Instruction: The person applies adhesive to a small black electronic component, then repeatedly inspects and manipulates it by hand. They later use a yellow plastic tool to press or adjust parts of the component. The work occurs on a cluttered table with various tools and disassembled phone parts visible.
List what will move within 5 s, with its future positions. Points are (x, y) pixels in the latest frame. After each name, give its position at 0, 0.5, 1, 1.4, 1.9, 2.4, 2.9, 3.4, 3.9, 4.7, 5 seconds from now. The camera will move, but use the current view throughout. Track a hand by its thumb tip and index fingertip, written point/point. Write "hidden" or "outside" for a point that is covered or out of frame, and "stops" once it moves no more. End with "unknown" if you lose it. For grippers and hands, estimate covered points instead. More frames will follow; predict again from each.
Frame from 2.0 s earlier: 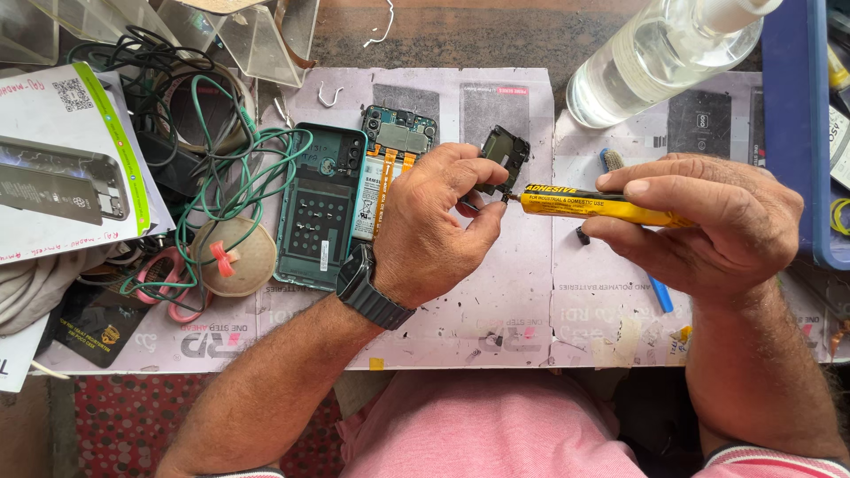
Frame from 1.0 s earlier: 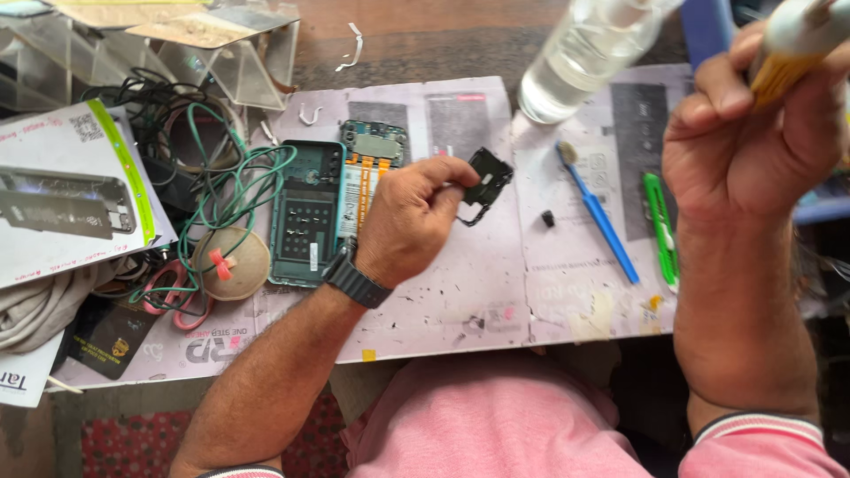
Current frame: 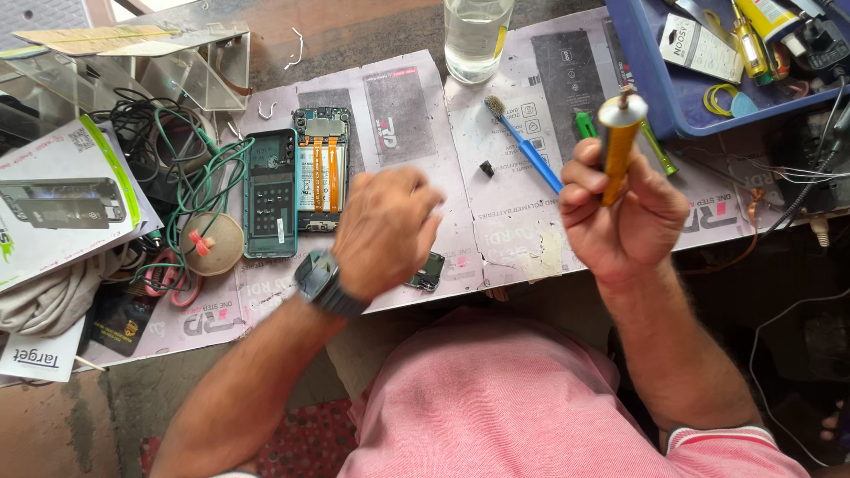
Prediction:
small black phone frame component: (428, 272) (428, 272) (428, 272) (428, 272) (428, 272) (428, 272) (428, 272) (428, 272) (428, 272) (418, 248) (431, 229)
yellow adhesive tube: (619, 149) (573, 175) (551, 167) (528, 161) (506, 181) (517, 176) (500, 186) (714, 88) (719, 31) hidden hidden
small black tube cap: (486, 169) (476, 145) (464, 116) (462, 116) (454, 129) (446, 144) hidden hidden hidden hidden hidden
left hand: (438, 215)/(440, 200) (494, 164)/(496, 162) (445, 107)/(456, 97) (443, 102)/(455, 97) (460, 135)/(455, 146) (452, 150)/(446, 145) (448, 139)/(441, 160) (428, 204)/(422, 140) (398, 280)/(413, 215) (380, 277)/(379, 228) (387, 243)/(384, 202)
right hand: (650, 160)/(622, 145) (605, 187)/(584, 158) (560, 195)/(578, 156) (524, 185)/(550, 154) (504, 198)/(526, 196) (516, 198)/(538, 170) (498, 207)/(520, 186) (702, 113)/(731, 91) (738, 60)/(746, 50) (454, 268)/(453, 249) (470, 238)/(474, 227)

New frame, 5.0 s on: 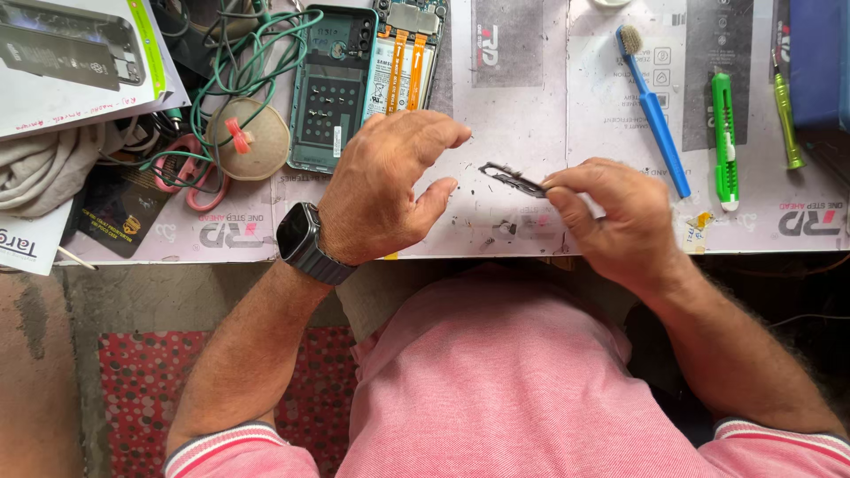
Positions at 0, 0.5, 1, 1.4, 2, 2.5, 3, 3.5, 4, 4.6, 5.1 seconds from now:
small black phone frame component: (515, 181) (511, 166) (446, 98) (449, 116) (508, 98) (579, 67) outside outside outside (546, 12) (555, 42)
left hand: (451, 189)/(466, 136) (468, 160)/(475, 163) (383, 119)/(391, 113) (389, 137)/(398, 128) (446, 114)/(458, 115) (510, 67)/(525, 76) (478, 1)/(497, 7) outside outside (484, 27)/(497, 28) (487, 29)/(491, 20)
right hand: (548, 199)/(554, 186) (565, 158)/(540, 164) (484, 283)/(458, 226) (494, 287)/(485, 246) (585, 218)/(564, 222) (759, 11)/(703, 105) (651, 2)/(615, 59) outside (583, 28)/(576, 49) (619, 32)/outside (607, 28)/(590, 11)

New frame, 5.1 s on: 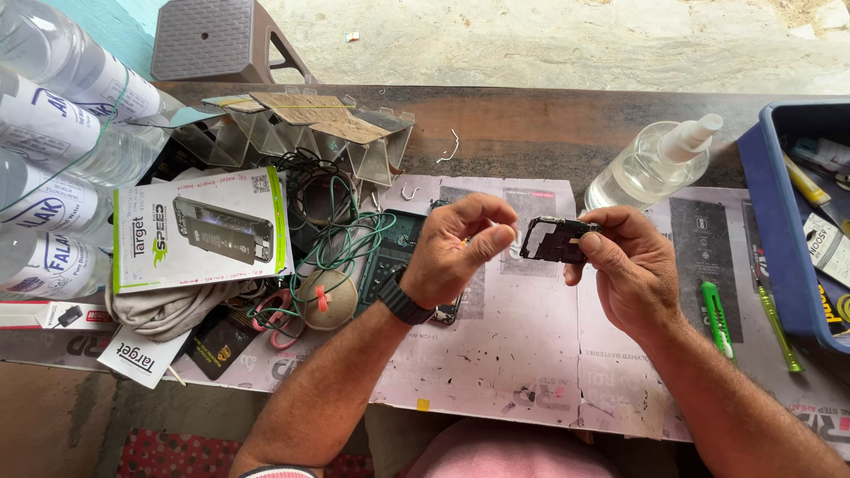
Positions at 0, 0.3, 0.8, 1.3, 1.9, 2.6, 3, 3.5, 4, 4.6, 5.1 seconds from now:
small black phone frame component: (558, 240) (548, 248) (537, 256) (536, 258) (534, 259) (557, 234) stops
left hand: (508, 237)/(513, 226) (501, 230)/(510, 229) (512, 237)/(506, 241) (512, 239)/(507, 242) (512, 241)/(507, 245) (517, 240)/(520, 220) (515, 238)/(515, 219) (519, 244)/(515, 220) (522, 253)/(518, 218) stops
right hand: (593, 240)/(582, 226) (582, 248)/(574, 233) (566, 254)/(557, 243) (566, 257)/(558, 245) (564, 258)/(556, 246) (560, 272)/(570, 243) (553, 274)/(576, 229) (551, 274)/(576, 235) stops

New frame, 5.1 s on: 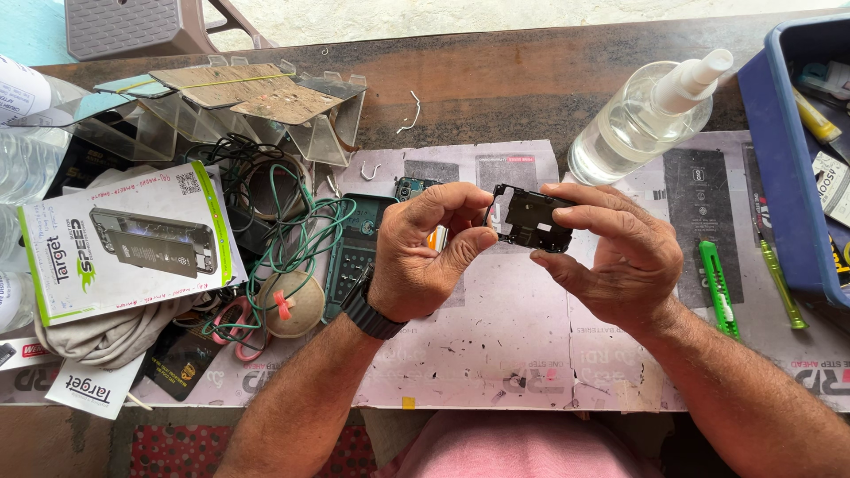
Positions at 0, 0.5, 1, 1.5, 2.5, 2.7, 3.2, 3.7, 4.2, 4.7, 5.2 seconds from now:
small black phone frame component: (531, 219) (530, 219) (531, 218) (540, 209) (524, 232) (525, 235) (525, 237) stops
left hand: (494, 239)/(488, 201) (493, 239)/(488, 200) (492, 239)/(488, 201) (502, 255)/(495, 197) (488, 220)/(494, 211) (492, 224)/(496, 217) (493, 225)/(494, 223) (495, 229)/(496, 222) (496, 230)/(496, 225) (494, 230)/(492, 232) (493, 230)/(491, 236)
right hand: (533, 263)/(558, 215) (533, 262)/(557, 215) (532, 262)/(555, 213) (566, 246)/(570, 202) (553, 232)/(537, 230) (553, 233)/(537, 225) (554, 233)/(539, 225) (556, 236)/(541, 231) (553, 238)/(540, 232) (551, 241)/(537, 237) (547, 241)/(534, 238)

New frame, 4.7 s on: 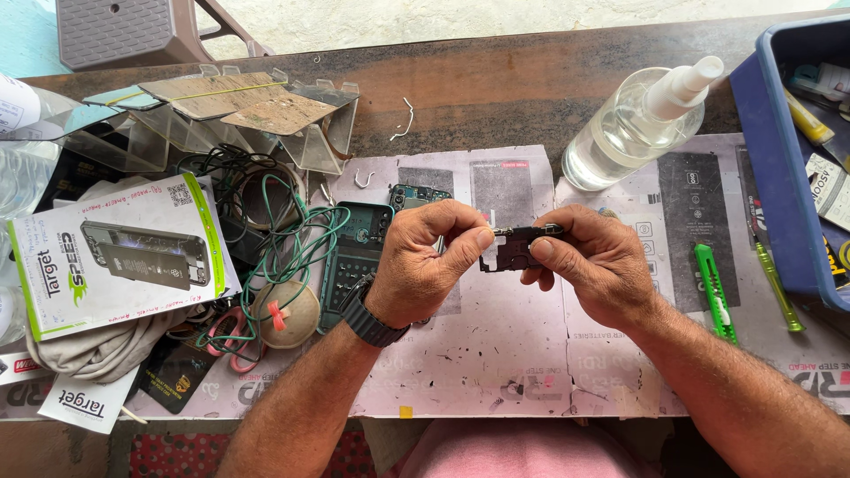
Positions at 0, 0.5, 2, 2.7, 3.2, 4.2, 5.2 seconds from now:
small black phone frame component: (517, 248) (515, 250) (519, 237) (514, 218) (511, 226) (522, 297) (528, 294)
left hand: (488, 238)/(486, 240) (487, 238)/(485, 244) (470, 223)/(466, 197) (510, 239)/(477, 188) (507, 269)/(505, 189) (491, 312)/(533, 197) (497, 310)/(537, 198)
right hand: (545, 248)/(531, 243) (540, 247)/(528, 245) (548, 235)/(534, 229) (538, 241)/(526, 216) (535, 248)/(531, 228) (509, 362)/(576, 216) (502, 343)/(575, 222)

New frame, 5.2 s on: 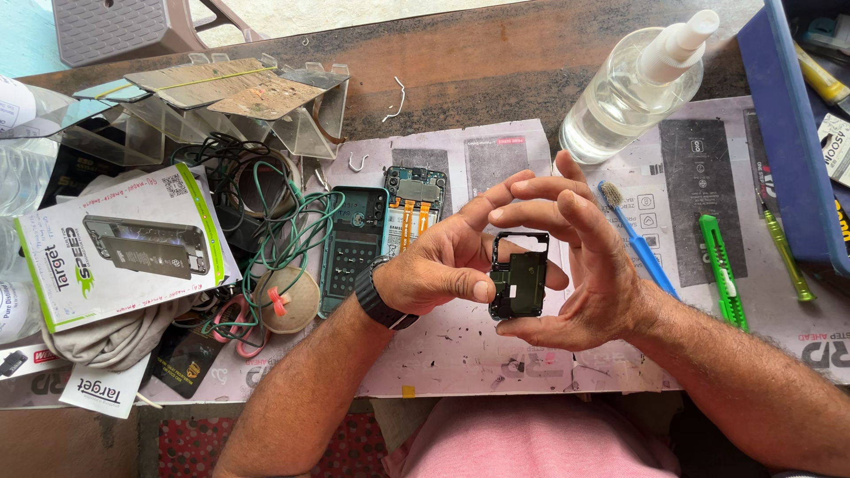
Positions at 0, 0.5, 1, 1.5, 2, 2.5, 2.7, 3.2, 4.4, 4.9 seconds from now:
small black phone frame component: (519, 276) (518, 276) (509, 261) (519, 196) (519, 204) (517, 205) (517, 204) (517, 207) (509, 196) (507, 196)
left hand: (486, 293)/(531, 177) (486, 294)/(529, 177) (482, 279)/(514, 163) (494, 240)/(469, 144) (494, 240)/(485, 171) (494, 239)/(488, 174) (496, 238)/(489, 176) (485, 223)/(483, 180) (459, 186)/(470, 176) (451, 180)/(466, 180)
right hand: (498, 327)/(559, 199) (499, 322)/(553, 199) (497, 305)/(526, 235) (554, 215)/(556, 193) (563, 201)/(554, 190) (562, 199)/(552, 192) (560, 199)/(552, 192) (558, 199)/(551, 191) (532, 224)/(536, 214) (535, 225)/(538, 215)

